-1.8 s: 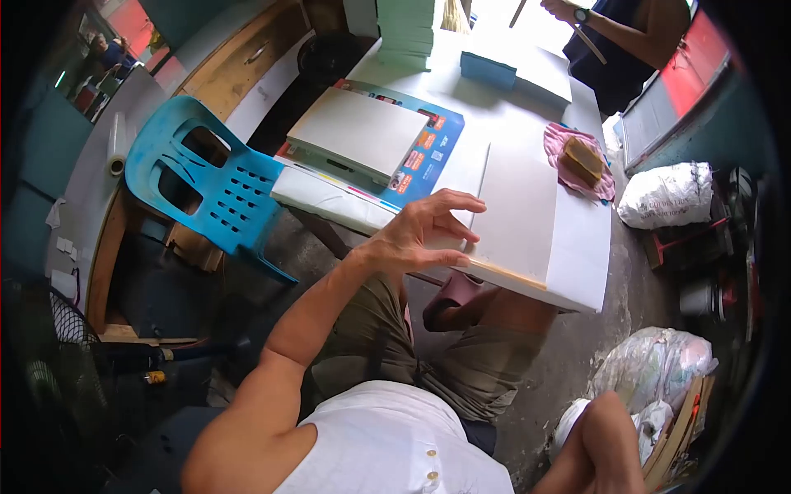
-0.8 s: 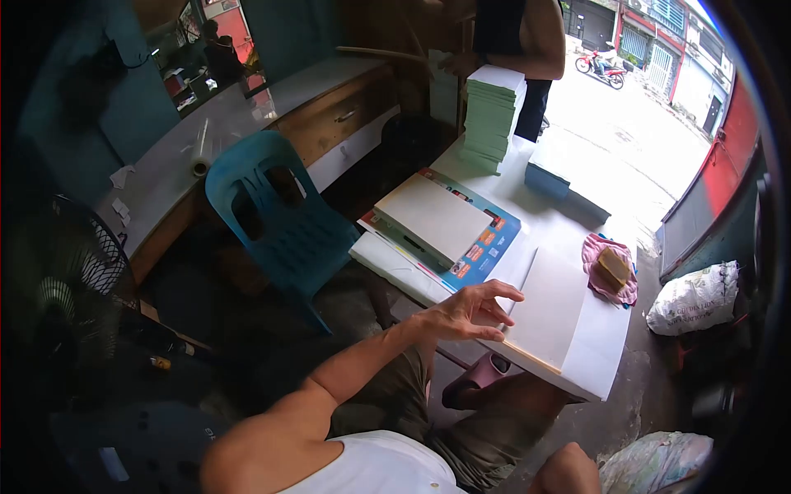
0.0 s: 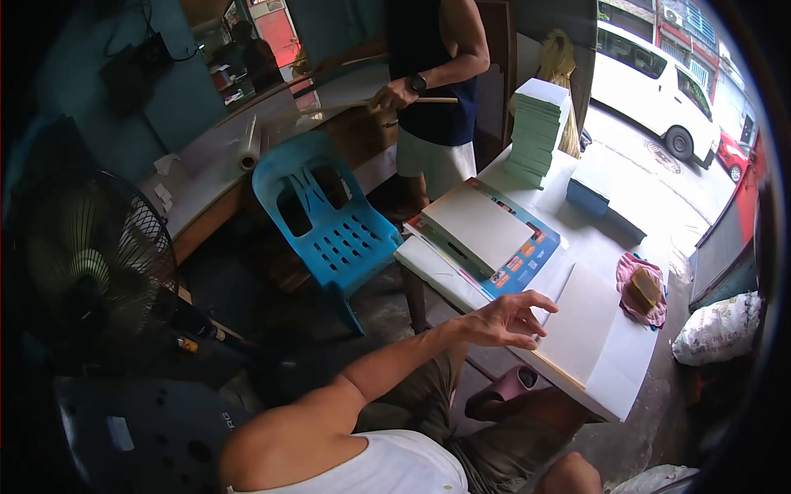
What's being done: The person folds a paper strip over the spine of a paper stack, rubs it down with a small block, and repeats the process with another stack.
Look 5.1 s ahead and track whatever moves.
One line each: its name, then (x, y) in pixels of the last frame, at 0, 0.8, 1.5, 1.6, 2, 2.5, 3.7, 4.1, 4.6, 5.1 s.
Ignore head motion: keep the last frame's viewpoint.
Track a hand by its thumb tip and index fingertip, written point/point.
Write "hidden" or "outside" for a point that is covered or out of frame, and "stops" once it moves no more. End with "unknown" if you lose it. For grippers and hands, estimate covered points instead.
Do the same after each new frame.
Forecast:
left hand: (532, 350)/(555, 308) (526, 367)/(557, 331) (536, 351)/(543, 343) (537, 351)/(544, 343) (537, 345)/(541, 340) stops

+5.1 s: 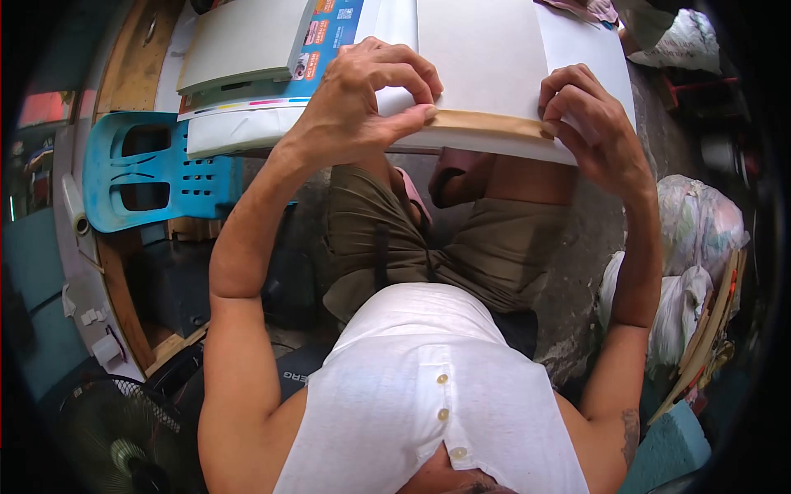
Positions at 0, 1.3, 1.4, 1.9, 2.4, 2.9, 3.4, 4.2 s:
grey-backed paper pad: (481, 52) (487, 46) (488, 46) (487, 42) (490, 36) (502, 26) (496, 29) (505, 39)
left hand: (425, 113)/(422, 109) (478, 120)/(472, 109) (478, 115)/(472, 105) (478, 119)/(468, 106) (466, 115)/(467, 106) (461, 98)/(466, 83) (474, 93)/(471, 82) (485, 131)/(507, 124)
right hand: (556, 129)/(562, 123) (523, 127)/(528, 117) (522, 127)/(531, 117) (515, 116)/(529, 112) (516, 126)/(531, 107) (491, 102)/(507, 92) (487, 107)/(502, 76) (493, 109)/(499, 85)

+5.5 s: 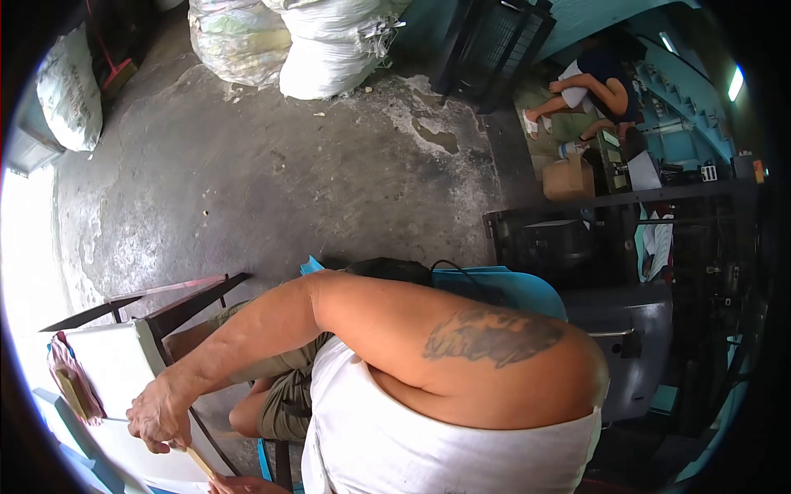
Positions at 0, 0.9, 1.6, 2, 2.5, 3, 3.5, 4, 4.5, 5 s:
grey-backed paper pad: (136, 454) (171, 486) (170, 482) (173, 487) (173, 488) (172, 484) outside outside outside hidden
brown paper strip: (198, 462) (199, 475) (200, 470) (200, 473) (198, 473) (200, 475) (221, 484) outside hidden hidden
left hand: (219, 476)/(215, 477) (221, 469)/(207, 476) (223, 481)/(216, 489) (214, 466)/(200, 468) (210, 462)/(197, 474) (222, 484)/outside (229, 469)/(214, 490) outside outside unknown
right hand: (181, 449)/(173, 452) (183, 453)/(172, 475) (174, 428)/(169, 440) (198, 452)/(191, 470) (193, 447)/(190, 472) (182, 431)/(163, 446) (208, 455)/(204, 468) (215, 481)/outside outside unknown

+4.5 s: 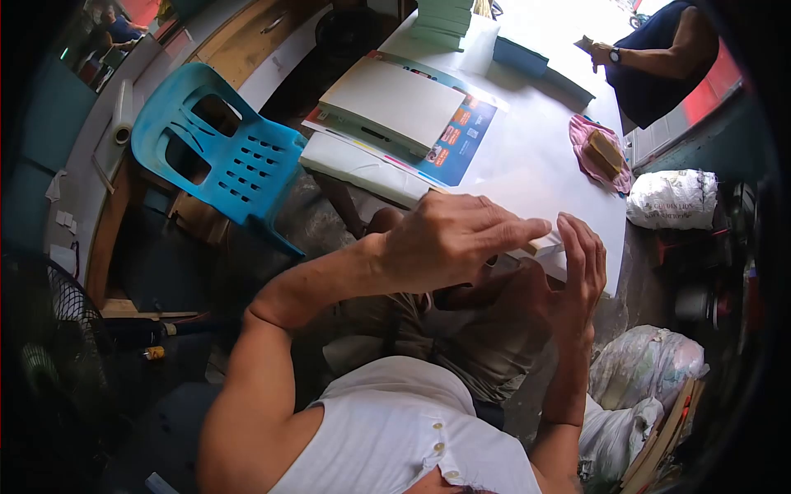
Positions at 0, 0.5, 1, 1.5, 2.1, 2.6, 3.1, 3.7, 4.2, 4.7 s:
grey-backed paper pad: (513, 198) (416, 31) (397, 100) (397, 101) (389, 104) (393, 103) stops
left hand: (508, 242)/(538, 223) (335, 22)/outside (337, 112)/(331, 92) (331, 100)/(328, 96) (326, 100)/(316, 97) (332, 106)/(324, 92) (331, 107)/(322, 94) (324, 109)/(313, 91) (496, 61)/(494, 36) (579, 97)/(590, 78)
right hand: (550, 248)/(562, 223) (510, 64)/(507, 52) (434, 161)/(461, 120) (427, 151)/(451, 126) (427, 150)/(451, 125) (430, 151)/(442, 129) (432, 151)/(437, 126) (430, 157)/(439, 128) (505, 144)/(523, 119) (505, 139)/(522, 124)

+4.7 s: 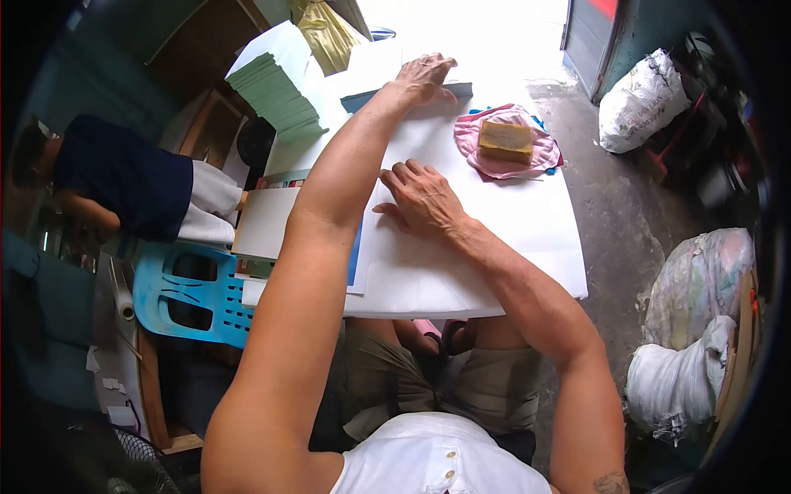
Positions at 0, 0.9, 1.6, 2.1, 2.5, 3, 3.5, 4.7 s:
white paper pad with yellow pages: (438, 72) (407, 195) (476, 242) (498, 255) (499, 260) (493, 275) (493, 280) (489, 249)
left hand: (453, 96)/(453, 66) (382, 144)/(382, 116) (417, 271)/(415, 266) (483, 315)/(490, 283) (488, 321)/(487, 281) (487, 335)/(500, 290) (489, 334)/(503, 292) (483, 271)/(486, 247)
right hand: (379, 209)/(388, 182) (399, 179)/(402, 143) (558, 176)/(549, 167) (543, 202)/(536, 182) (533, 219)/(527, 188) (522, 243)/(515, 207) (519, 245)/(515, 207) (557, 189)/(538, 180)

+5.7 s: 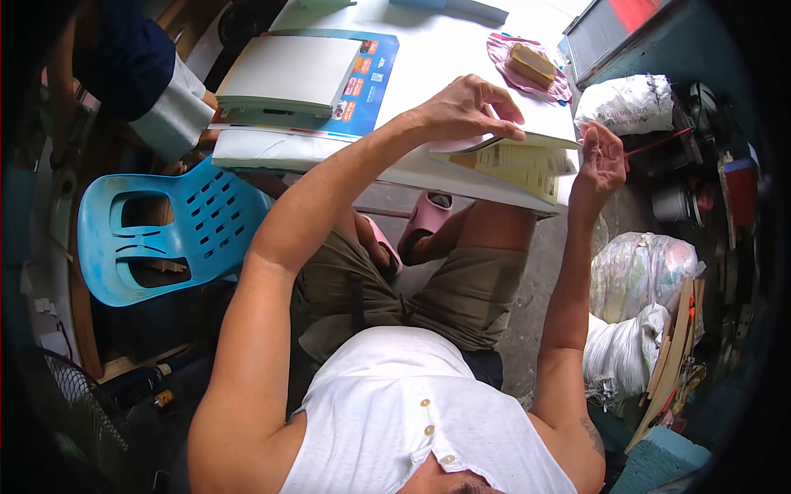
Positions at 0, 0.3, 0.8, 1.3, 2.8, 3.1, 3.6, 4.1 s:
white paper pad with yellow pages: (517, 131) (511, 127) (497, 142) (496, 124) (455, 128) (460, 115) (465, 105) (497, 74)
brown paper strip: (462, 161) (462, 160) (463, 158) (463, 157) (493, 254) (509, 231) (513, 214) (531, 145)
left hand: (522, 140)/(516, 123) (518, 142)/(518, 123) (504, 178)/(519, 148) (499, 122)/(518, 110) (423, 195)/(413, 131) (441, 183)/(424, 128) (448, 173)/(434, 120) (548, 137)/(537, 138)
right hand: (585, 130)/(590, 125) (519, 153)/(547, 138) (533, 171)/(554, 158) (467, 171)/(478, 152) (494, 202)/(489, 178) (512, 192)/(504, 150) (520, 192)/(515, 157) (574, 141)/(570, 132)

